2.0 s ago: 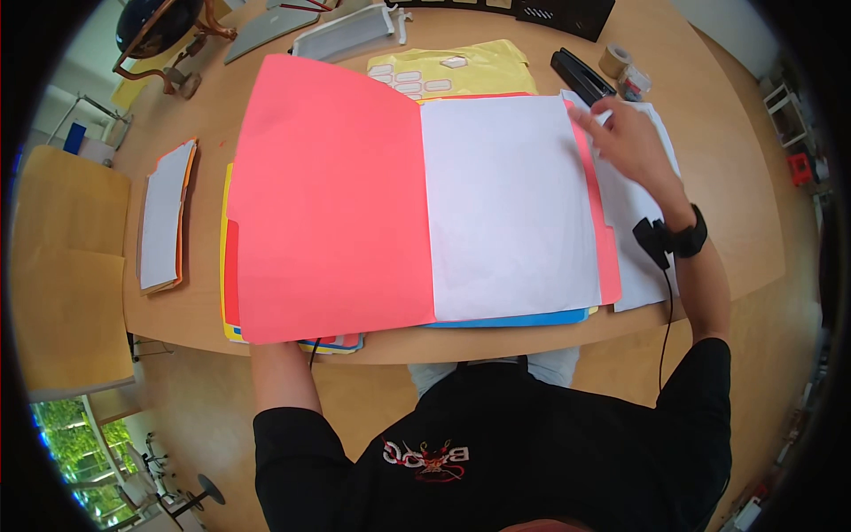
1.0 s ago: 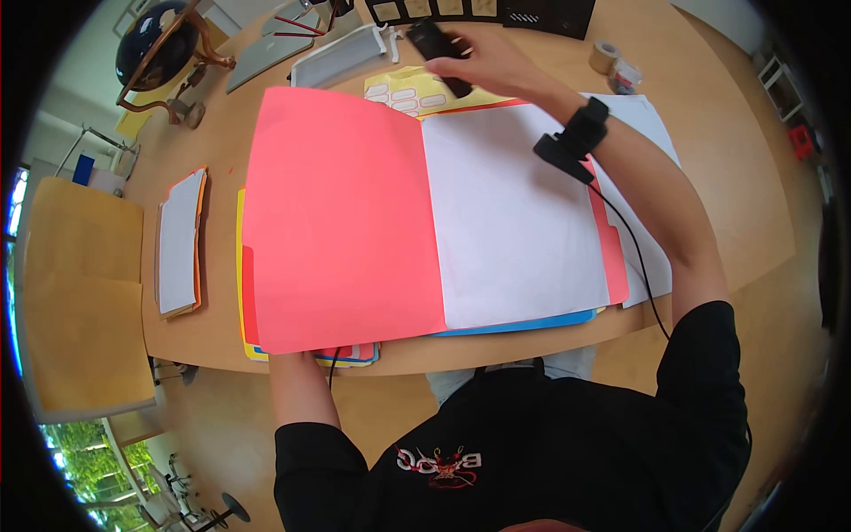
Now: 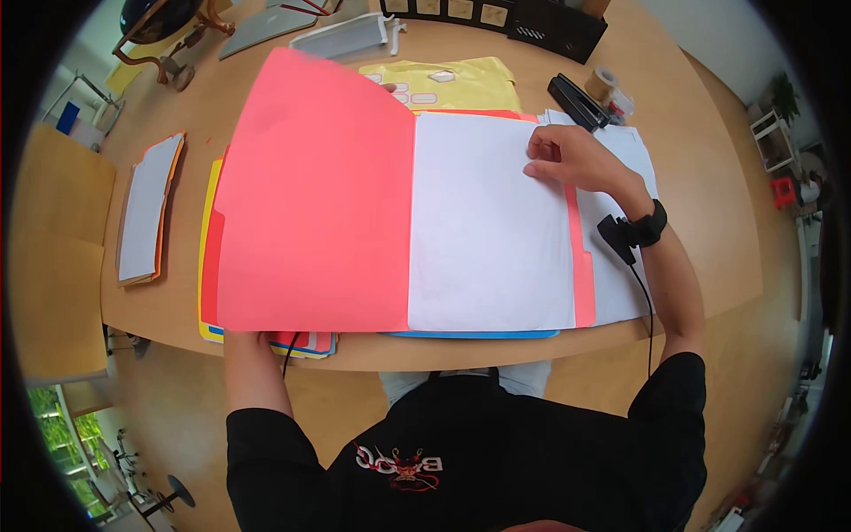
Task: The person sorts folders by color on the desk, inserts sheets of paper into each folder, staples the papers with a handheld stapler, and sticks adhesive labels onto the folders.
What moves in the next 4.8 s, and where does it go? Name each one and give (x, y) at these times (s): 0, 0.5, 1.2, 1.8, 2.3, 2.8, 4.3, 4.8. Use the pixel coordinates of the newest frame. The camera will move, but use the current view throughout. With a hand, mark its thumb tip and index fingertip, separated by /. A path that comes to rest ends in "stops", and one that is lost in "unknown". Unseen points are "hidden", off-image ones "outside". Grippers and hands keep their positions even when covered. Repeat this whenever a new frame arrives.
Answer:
red folder: (406, 213) (496, 217) (497, 224) (481, 225) (467, 230) (463, 222) (271, 224) (271, 224)
blue folder: (479, 334) (479, 334) (479, 334) (479, 334) (479, 334) (479, 334) (479, 334) (488, 230)
left hand: (438, 133)/(443, 121) (441, 134)/(426, 105) (432, 133)/(431, 111) (433, 136)/(436, 113) (425, 126)/(433, 105) (417, 125)/(427, 103) (402, 108)/(400, 111) (412, 129)/(405, 109)
right hand: (533, 170)/(543, 162) (538, 168)/(531, 130) (553, 155)/(543, 139) (436, 106)/(422, 93) (458, 119)/(465, 107) (534, 126)/(538, 113) (517, 151)/(531, 121) (518, 155)/(531, 118)

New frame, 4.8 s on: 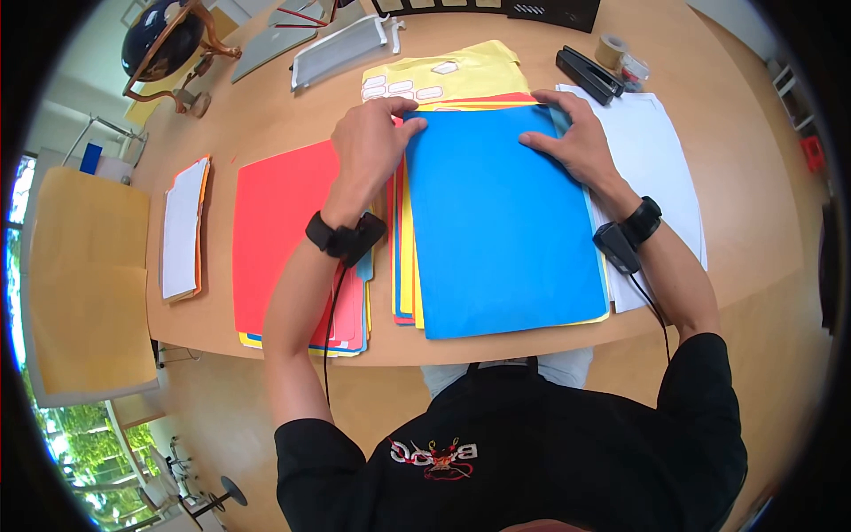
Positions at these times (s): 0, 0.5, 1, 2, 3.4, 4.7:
blue folder: (503, 219) (498, 205) (502, 203) (418, 224) (412, 227) (498, 229)
black stapler: (589, 74) (589, 74) (589, 74) (589, 74) (495, 40) (587, 72)
white paper sheet: (649, 193) (649, 193) (649, 193) (643, 151) (498, 223) hidden
left hand: (417, 127)/(408, 108) (425, 112)/(432, 103) (420, 107)/(428, 107) (383, 106)/(387, 109) (389, 118)/(397, 125) (434, 121)/(427, 117)
right hand: (528, 138)/(536, 98) (567, 91)/(556, 97) (557, 101)/(553, 110) (628, 27)/(636, 38) (482, 43)/(495, 32) (500, 74)/(505, 59)

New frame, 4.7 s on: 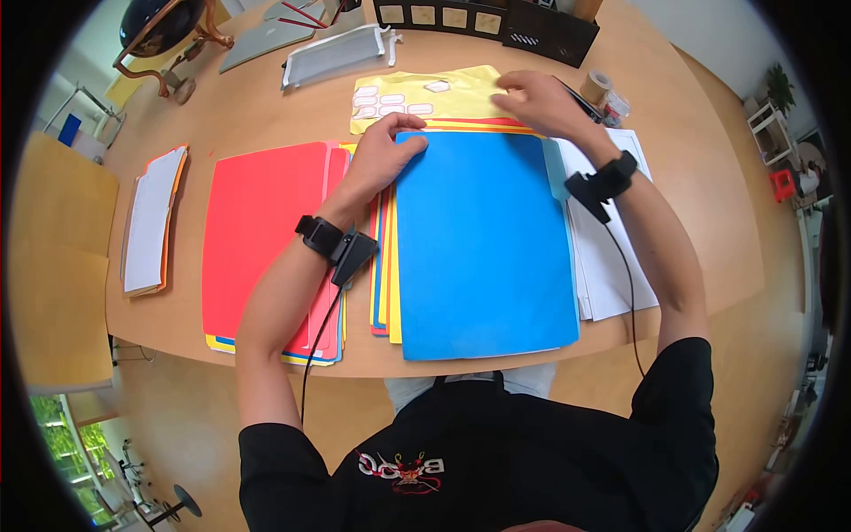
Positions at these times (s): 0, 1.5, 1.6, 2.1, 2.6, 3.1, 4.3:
blue folder: (487, 243) (491, 232) (488, 218) (247, 232) (213, 286) stops
yellow folder with label: (395, 286) (395, 286) (395, 286) (395, 286) (395, 286) (485, 241) (441, 231)
left hand: (428, 135)/(419, 131) (424, 119)/(425, 109) (402, 101)/(408, 99) (194, 150)/(198, 153) (376, 166)/(374, 139) (428, 172)/(422, 128) (388, 111)/(401, 108)
right hand: (496, 98)/(500, 84) (544, 111)/(531, 121) (553, 114)/(539, 122) (526, 133)/(526, 135) (526, 135)/(525, 137) (534, 128)/(530, 132) (559, 133)/(559, 127)

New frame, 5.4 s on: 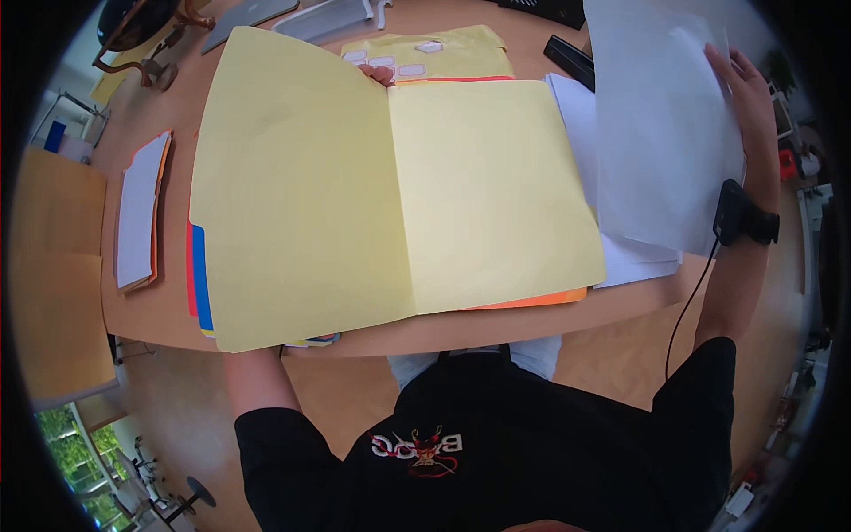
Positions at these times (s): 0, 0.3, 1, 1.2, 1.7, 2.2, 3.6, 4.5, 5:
yellow folder with label: (402, 199) (391, 199) (391, 201) (393, 201) (396, 200) (398, 198) (394, 199) (498, 198) (494, 201)
black stapler: (572, 61) (572, 61) (572, 61) (572, 61) (569, 56) (507, 18) (577, 64) stops
white paper sheet: (658, 133) (596, 116) (483, 199) (482, 199) (485, 200) (485, 200) (488, 203) hidden hidden
left hand: (340, 88)/(361, 81) (346, 99)/(367, 91) (334, 79)/(354, 70) (336, 76)/(357, 67) (350, 80)/(373, 71) (344, 97)/(368, 87) (294, 172)/(313, 151) (423, 101)/(421, 88) (417, 97)/(417, 87)
right hand: (706, 51)/(701, 48) (624, 18)/(616, 16) (510, 100)/(514, 98) (512, 102)/(521, 92) (570, 56)/(579, 41) (504, 23)/(520, 16) (524, 183)/(510, 129) (549, 149)/(539, 111) (418, 77)/(414, 62)

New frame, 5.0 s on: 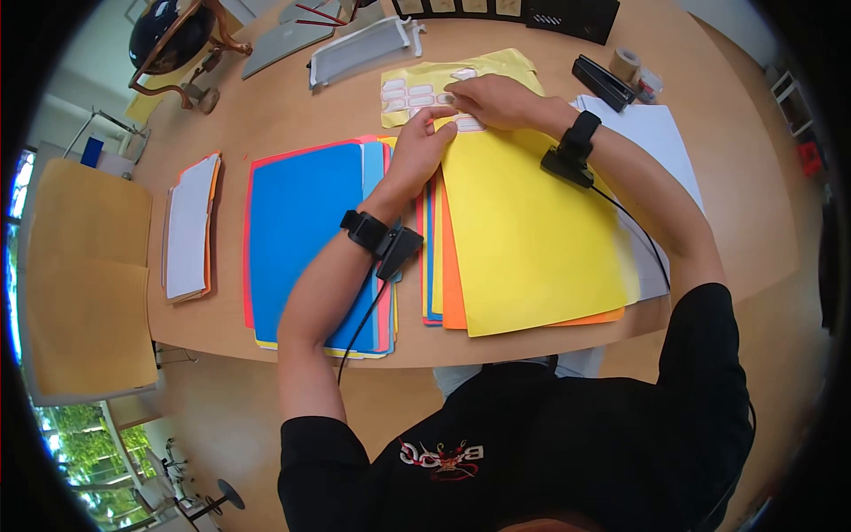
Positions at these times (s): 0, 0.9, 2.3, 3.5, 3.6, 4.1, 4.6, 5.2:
yellow folder with label: (535, 223) (516, 194) (292, 258) stops
orange folder with label: (453, 273) (453, 273) (453, 273) (534, 190) (535, 190) (533, 195) (540, 183) (516, 213)
left hand: (460, 127)/(459, 116) (425, 103)/(434, 102) (443, 113)/(438, 124) (438, 100)/(445, 97) (442, 101)/(450, 95) (450, 104)/(446, 97) (415, 87)/(432, 92) (427, 97)/(443, 105)
right hand: (459, 106)/(453, 91) (573, 94)/(557, 104) (563, 109)/(558, 113) (590, 92)/(575, 100) (589, 93)/(577, 99) (574, 100)/(561, 111) (590, 87)/(581, 93) (568, 136)/(572, 127)

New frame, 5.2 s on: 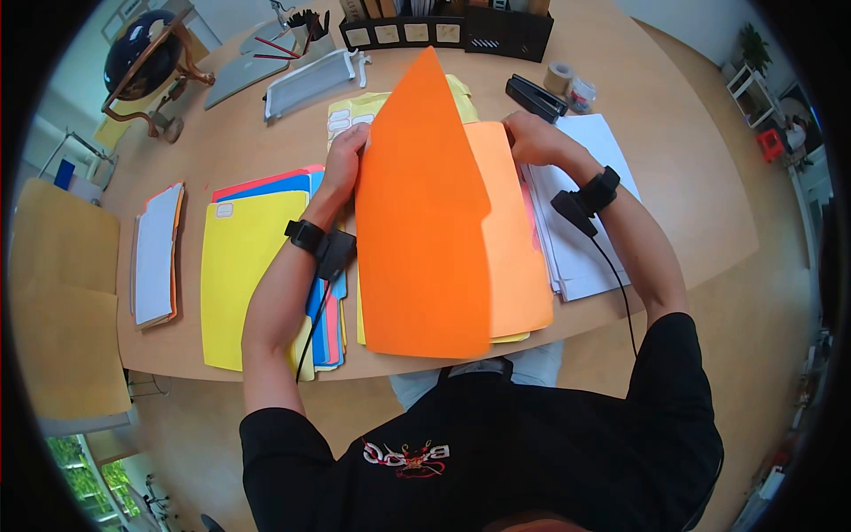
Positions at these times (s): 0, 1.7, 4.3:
orange folder with label: (445, 226) (389, 230) (378, 231)
black stapler: (536, 98) (536, 98) (507, 77)
white paper sheet: (582, 206) (603, 170) (451, 227)
left hand: (364, 126)/(379, 133) (290, 235)/(296, 237) (327, 145)/(341, 151)
right hand: (496, 152)/(502, 143) (639, 108)/(641, 105) (503, 85)/(523, 68)

